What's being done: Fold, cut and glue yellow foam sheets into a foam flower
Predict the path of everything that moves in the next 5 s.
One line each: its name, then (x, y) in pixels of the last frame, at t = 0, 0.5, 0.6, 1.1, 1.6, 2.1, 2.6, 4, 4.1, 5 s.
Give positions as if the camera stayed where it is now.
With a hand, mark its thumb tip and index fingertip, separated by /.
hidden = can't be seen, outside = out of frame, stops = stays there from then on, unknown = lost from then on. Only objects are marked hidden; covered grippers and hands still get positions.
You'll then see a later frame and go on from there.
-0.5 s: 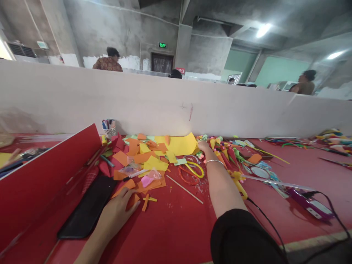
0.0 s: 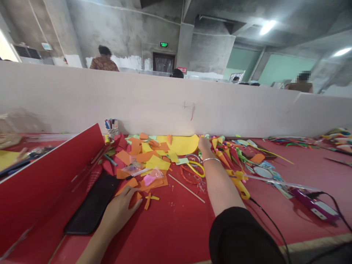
large yellow foam sheet: (179, 144) (182, 142) (186, 139) (196, 125) (189, 193) (165, 209) (172, 196) (174, 200) (174, 200) (166, 231)
left hand: (139, 198)/(139, 193) (138, 198)/(139, 192) (140, 198)/(139, 192) (147, 190)/(137, 171) (148, 206)/(151, 200) (149, 203)/(159, 199) (156, 204)/(157, 208) (165, 196)/(170, 194) (165, 195)/(169, 196) (171, 200)/(155, 205)
right hand: (195, 140)/(196, 137) (199, 115)/(197, 118) (203, 108)/(199, 110) (252, 81)/(227, 83) (254, 199)/(249, 182) (179, 255)/(168, 217) (193, 211)/(193, 176) (184, 192)/(184, 183) (187, 191)/(186, 180) (189, 185)/(195, 199)

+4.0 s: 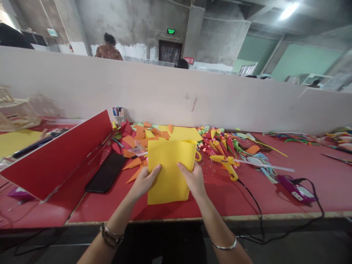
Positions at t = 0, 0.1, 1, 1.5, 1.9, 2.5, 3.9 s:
large yellow foam sheet: (170, 171) (170, 171) (162, 184) (162, 190) (163, 189) (159, 201) (167, 181)
left hand: (163, 166)/(167, 168) (162, 165)/(167, 169) (166, 165)/(154, 168) (167, 156)/(162, 165) (167, 160)/(161, 166) (163, 169)/(161, 172) (172, 204)/(184, 197)
right hand: (178, 164)/(179, 160) (180, 163)/(181, 157) (181, 152)/(184, 164) (180, 156)/(190, 169) (185, 154)/(194, 168) (171, 168)/(171, 171) (172, 166)/(173, 167)

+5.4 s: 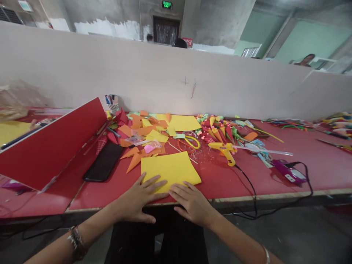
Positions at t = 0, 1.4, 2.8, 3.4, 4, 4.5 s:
large yellow foam sheet: (169, 172) (165, 161) (163, 173) (164, 168) (165, 168) (154, 156)
right hand: (176, 211)/(168, 193) (187, 160)/(179, 156) (177, 145)/(171, 130) (186, 143)/(186, 132) (192, 142)/(192, 144) (173, 150)/(177, 158)

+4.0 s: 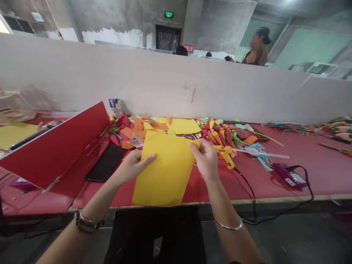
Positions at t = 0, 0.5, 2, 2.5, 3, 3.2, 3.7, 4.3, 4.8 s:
large yellow foam sheet: (165, 169) (155, 158) (162, 184) (163, 179) (164, 181) (164, 179) (164, 179) (163, 180) (168, 168)
left hand: (156, 157)/(148, 167) (137, 147)/(141, 150) (138, 149)/(147, 138) (145, 148)/(147, 141) (162, 152)/(165, 140) (164, 153)/(168, 142) (164, 151)/(169, 143) (164, 147)/(168, 141) (159, 151)/(156, 157)
right hand: (191, 144)/(191, 146) (173, 152)/(177, 159) (181, 158)/(176, 155) (183, 158)/(180, 156) (174, 146)/(170, 144) (175, 145)/(174, 148) (173, 142)/(175, 147) (174, 142)/(173, 147) (194, 135)/(189, 136)

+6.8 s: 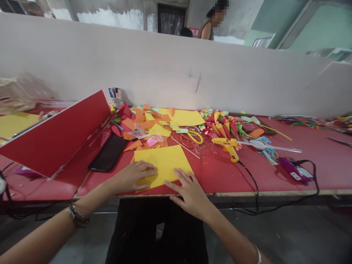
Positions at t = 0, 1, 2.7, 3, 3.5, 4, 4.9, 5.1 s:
large yellow foam sheet: (162, 166) (163, 166) (157, 169) (169, 174) (177, 185) (176, 179) (154, 182) (160, 187)
right hand: (171, 197)/(166, 182) (180, 189)/(177, 179) (195, 157)/(192, 152) (172, 159)/(176, 162) (191, 160)/(194, 169) (187, 159)/(185, 164) (204, 156)/(201, 156) (178, 165)/(176, 164)

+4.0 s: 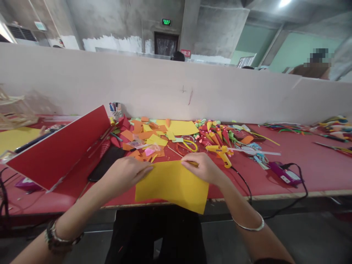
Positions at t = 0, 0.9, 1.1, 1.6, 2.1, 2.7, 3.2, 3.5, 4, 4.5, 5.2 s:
large yellow foam sheet: (172, 183) (152, 186) (157, 190) (166, 170) (163, 159) (168, 187) (166, 182) (162, 158) (162, 148) (166, 153) (164, 162)
left hand: (153, 168)/(146, 175) (144, 163)/(131, 174) (156, 164)/(142, 174) (146, 166)/(140, 178) (163, 169)/(162, 172) (164, 180)/(153, 172) (158, 169)/(159, 164) (130, 151)/(131, 154) (154, 132)/(154, 121) (148, 122)/(142, 136) (151, 125)/(141, 136)
right hand: (181, 164)/(180, 169) (197, 162)/(195, 162) (173, 170)/(172, 169) (180, 154)/(182, 150) (155, 176)/(159, 167) (151, 189)/(154, 173) (162, 171)/(160, 172) (189, 148)/(188, 156) (186, 143)/(181, 143) (198, 138)/(201, 149) (198, 139)/(199, 148)

